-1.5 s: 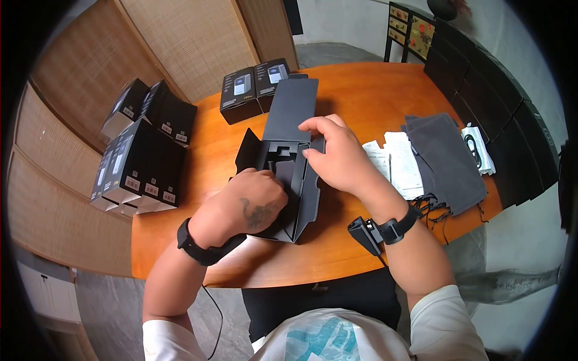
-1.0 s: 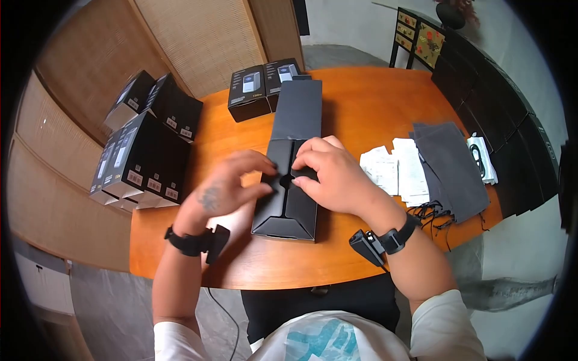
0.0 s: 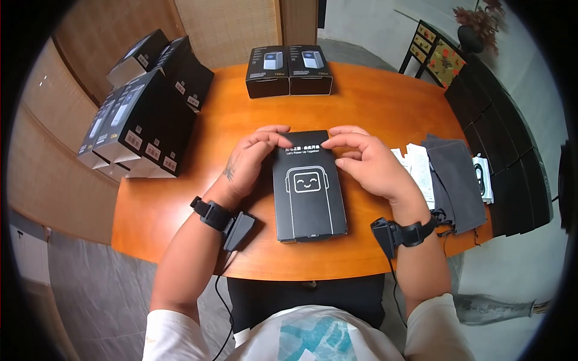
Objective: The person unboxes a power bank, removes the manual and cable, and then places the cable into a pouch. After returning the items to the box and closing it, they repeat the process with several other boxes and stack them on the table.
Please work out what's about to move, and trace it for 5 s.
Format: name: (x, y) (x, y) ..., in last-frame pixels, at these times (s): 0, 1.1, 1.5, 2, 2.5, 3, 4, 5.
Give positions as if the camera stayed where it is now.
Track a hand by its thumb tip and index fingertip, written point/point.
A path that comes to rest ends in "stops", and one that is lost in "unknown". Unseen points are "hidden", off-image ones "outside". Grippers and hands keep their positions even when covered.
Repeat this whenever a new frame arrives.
black box with smiley drawing: (308, 188) (305, 180) (297, 170) (294, 167) (292, 164) (310, 148) (351, 146) (349, 139)
black printed power bank sleeve: (138, 56) (138, 56) (138, 56) (138, 56) (137, 51) (226, 38) (253, 146) (253, 129)
left hand: (271, 144)/(289, 147) (287, 147)/(292, 135) (257, 135)/(257, 134) (136, 50)/(135, 51) (110, 62)/(110, 67) (204, 43)/(207, 37) (223, 123)/(211, 119) (209, 129)/(210, 114)
right hand: (335, 167)/(324, 149) (294, 233)/(278, 188) (311, 231)/(313, 156) (310, 224)/(316, 156) (309, 223)/(315, 155) (331, 197)/(335, 140) (374, 192)/(374, 140) (385, 182)/(374, 129)

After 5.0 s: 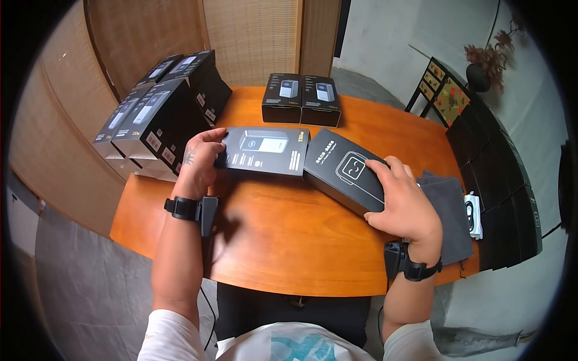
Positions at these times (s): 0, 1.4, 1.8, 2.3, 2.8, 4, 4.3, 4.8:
black printed power bank sleeve: (264, 151) (293, 173) (293, 172) (372, 81) (355, 99) (356, 105) stops
black box with smiley drawing: hidden hidden hidden hidden hidden (530, 220) (534, 224) (331, 180)
left hand: (223, 145)/(226, 130) (263, 145)/(266, 137) (267, 145)/(270, 133) (267, 139)/(271, 144) (270, 143)/(273, 146) (269, 153)/(272, 156) (269, 155)/(271, 157) (287, 177)/(285, 128)
right hand: (376, 212)/(372, 164) (316, 215)/(326, 160) (313, 212)/(321, 163) (367, 103)/(397, 96) (345, 115)/(361, 106) (530, 214)/(543, 196) (531, 234)/(546, 210) (322, 200)/(354, 161)

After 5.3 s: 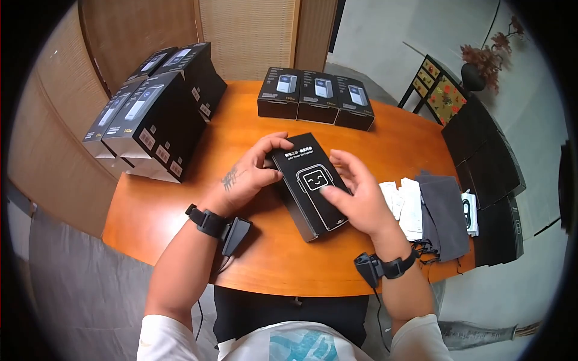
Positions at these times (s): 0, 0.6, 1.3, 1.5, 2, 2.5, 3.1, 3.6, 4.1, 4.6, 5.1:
black box with smiley drawing: (312, 186) (300, 202) (296, 210) (302, 217) (296, 207) (291, 203) (316, 209) stops
small white paper card: hidden hidden hidden hidden (398, 193) (385, 196) (326, 202) (320, 220) stops
long white folded manual: hidden hidden (414, 207) (414, 207) (414, 207) (414, 207) (414, 207) (411, 207) (409, 208) (419, 196) (320, 193)
left hand: (277, 178)/(292, 147) (283, 155)/(283, 144) (291, 163)/(292, 151) (302, 198)/(296, 160) (259, 164)/(272, 136) (259, 184)/(284, 176) (300, 200)/(302, 179) (299, 201)/(299, 181) (299, 200)/(300, 181) (299, 199)/(299, 179) (297, 196)/(301, 177)
right hand: (322, 188)/(330, 154) (356, 168)/(334, 154) (295, 225)/(290, 200) (311, 214)/(311, 189) (341, 201)/(339, 182) (390, 199)/(386, 195) (329, 199)/(325, 195) (380, 171)/(378, 167) (415, 203)/(419, 194) (434, 192)/(434, 182) (333, 182)/(331, 178)

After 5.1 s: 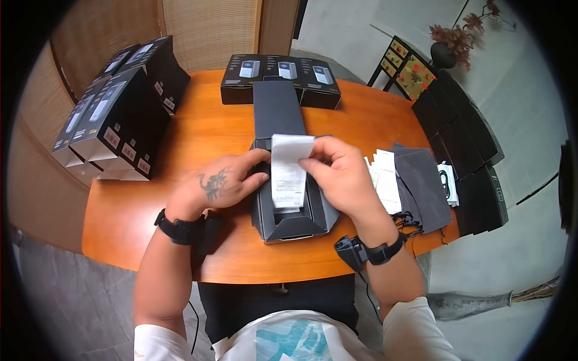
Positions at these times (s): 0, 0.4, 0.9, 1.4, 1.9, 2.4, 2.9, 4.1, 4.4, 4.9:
long white folded manual: (289, 171) (286, 184) (292, 198) stops
coiled black cable: hidden hidden hidden (454, 185) (448, 198) (344, 90) (267, 138) (295, 135) (292, 140) hidden
gray drawstring pouch: (423, 188) (423, 188) (423, 188) (423, 188) (427, 188) (307, 131) (279, 163) (290, 165) (287, 168) (307, 143)
left hand: (266, 177)/(269, 158) (265, 178)/(268, 158) (264, 179)/(272, 159) (264, 178)/(272, 161) (265, 177)/(271, 160) (283, 192)/(280, 116) (251, 142)/(253, 130) (266, 152)/(257, 141) (271, 152)/(268, 140) (375, 90)/(358, 81)
right hand: (302, 159)/(299, 155) (302, 176)/(311, 134) (434, 176)/(438, 166) (458, 193)/(461, 193) (455, 204)/(456, 205) (359, 124)/(366, 102) (292, 146)/(297, 132) (324, 143)/(321, 136) (311, 141)/(332, 119) (368, 129)/(395, 85)

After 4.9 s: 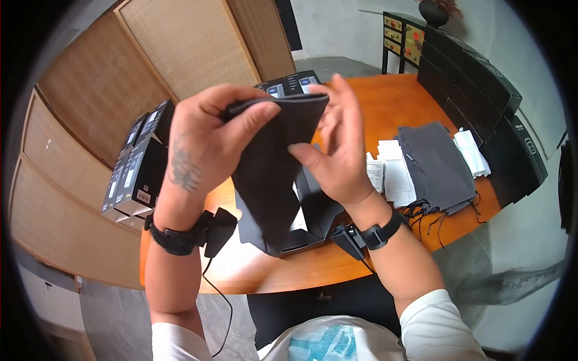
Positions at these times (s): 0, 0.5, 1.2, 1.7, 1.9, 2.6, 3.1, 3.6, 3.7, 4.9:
gray drawstring pouch: (273, 167) (267, 132) (262, 187) (255, 182) (254, 176) (246, 175) (256, 162) (253, 157) (253, 157) (267, 177)
left hand: (274, 109)/(265, 106) (244, 78)/(239, 68) (227, 169)/(239, 158) (221, 163)/(227, 147) (219, 159)/(229, 144) (214, 160)/(217, 142) (226, 156)/(243, 147) (219, 160)/(242, 149) (219, 159)/(242, 150) (259, 183)/(264, 160)
right hand: (289, 145)/(312, 85) (279, 151)/(269, 142) (286, 161)/(265, 150) (263, 173)/(262, 152) (275, 143)/(262, 146) (269, 174)/(276, 173) (277, 156)/(284, 156) (278, 147)/(276, 153) (278, 150)/(278, 154) (277, 164)/(268, 133)

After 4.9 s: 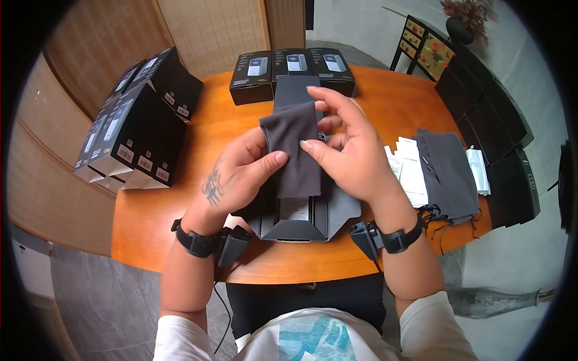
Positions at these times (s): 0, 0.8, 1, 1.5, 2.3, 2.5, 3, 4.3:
black box with smiley drawing: (294, 203) (291, 191) (289, 191) (290, 190) (292, 192) (289, 190) (290, 191) (279, 196)
gray drawstring pouch: (294, 150) (287, 186) (289, 184) (299, 184) hidden hidden hidden hidden
left hand: (288, 156)/(293, 129) (246, 151)/(240, 130) (244, 152)/(242, 128) (271, 156)/(263, 122) (266, 148)/(275, 151) (271, 145)/(278, 148) (273, 150)/(276, 147) (91, 162)/(92, 154)
right hand: (314, 137)/(311, 99) (293, 176)/(290, 165) (292, 196)/(293, 189) (332, 150)/(339, 138) (334, 200)/(330, 172) (297, 256)/(272, 219) (296, 242)/(283, 203) (314, 235)/(299, 179)

